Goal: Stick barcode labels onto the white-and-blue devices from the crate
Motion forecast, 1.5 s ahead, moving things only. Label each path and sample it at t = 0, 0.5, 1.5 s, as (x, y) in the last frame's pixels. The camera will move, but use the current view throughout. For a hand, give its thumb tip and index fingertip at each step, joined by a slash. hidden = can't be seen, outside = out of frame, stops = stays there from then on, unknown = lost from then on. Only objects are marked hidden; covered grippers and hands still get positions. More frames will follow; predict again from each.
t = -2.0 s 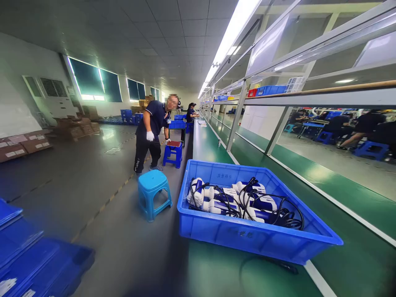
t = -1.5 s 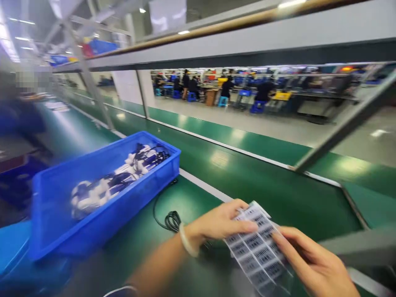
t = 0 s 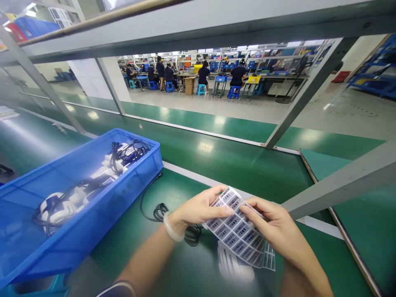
barcode label sheet: (238, 229) (236, 229) (236, 238)
left hand: (235, 213)/(235, 199) (225, 192)/(226, 195) (237, 207)/(230, 209)
right hand: (240, 205)/(239, 216) (242, 207)/(242, 218) (233, 209)/(227, 217)

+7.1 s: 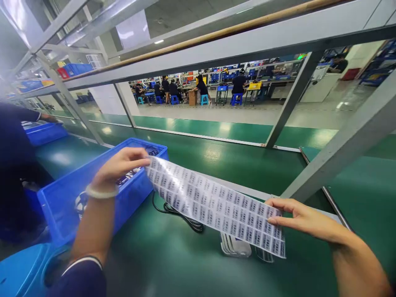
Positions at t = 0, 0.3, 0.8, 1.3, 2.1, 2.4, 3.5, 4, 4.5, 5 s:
barcode label sheet: (213, 205) (229, 213) (195, 225) (178, 208) (183, 200) (183, 200) (160, 200) (174, 204) (163, 200) (163, 208)
single barcode label: hidden hidden hidden hidden hidden hidden hidden (222, 180) (211, 180) (253, 190)
left hand: (152, 162)/(149, 166) (148, 190)/(147, 189) (185, 212)/(184, 214) (204, 195)/(208, 186) (196, 178)/(194, 161) (200, 182)/(202, 174) (200, 186)/(202, 191) (196, 175)/(196, 170) (207, 181)/(206, 186) (221, 193)/(219, 188)

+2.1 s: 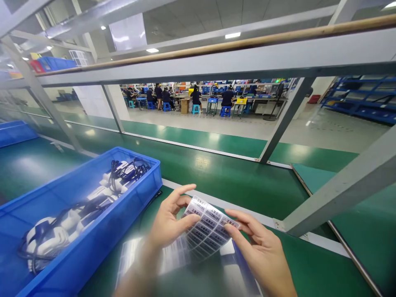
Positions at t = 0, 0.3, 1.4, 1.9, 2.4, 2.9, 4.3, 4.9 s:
barcode label sheet: (183, 246) (181, 246) (150, 248) (170, 248) (153, 248) (151, 255) (156, 240) (156, 240)
white-and-blue corded device: (238, 268) (238, 268) (238, 268) (238, 268) (238, 268) (238, 268) (210, 252) (213, 253)
single barcode label: hidden hidden hidden (235, 221) (219, 217) (272, 234) (218, 275) (216, 267)
left hand: (200, 217)/(197, 191) (205, 222)/(208, 208) (207, 228)/(209, 235) (197, 206)/(197, 197) (214, 220)/(214, 227) (230, 234)/(225, 223) (201, 234)/(208, 225) (205, 237)/(210, 223)
right hand: (227, 222)/(223, 213) (222, 224)/(218, 217) (218, 232)/(212, 231) (240, 222)/(237, 219) (225, 222)/(223, 212) (275, 240)/(272, 248) (221, 273)/outside (220, 266)/(227, 289)

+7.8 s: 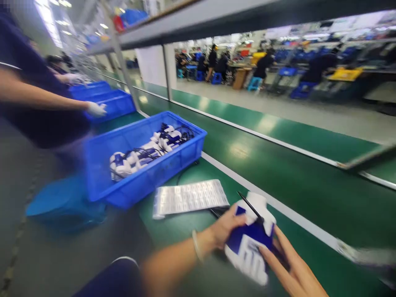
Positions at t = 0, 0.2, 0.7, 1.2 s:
single barcode label: (252, 246) (243, 233) (259, 254) (254, 248)
left hand: (248, 221)/(255, 212) (236, 206)/(259, 225) (251, 224)/(253, 208) (246, 217)/(253, 213)
right hand: (271, 250)/(271, 226) (277, 244)/(265, 224) (253, 244)/(266, 226) (268, 242)/(268, 224)

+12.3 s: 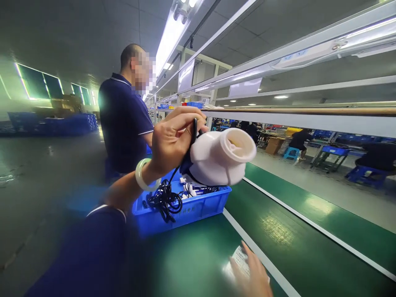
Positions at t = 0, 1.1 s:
white-and-blue corded device: (213, 158) (159, 107)
left hand: (200, 119)/(208, 125) (147, 60)/(153, 76)

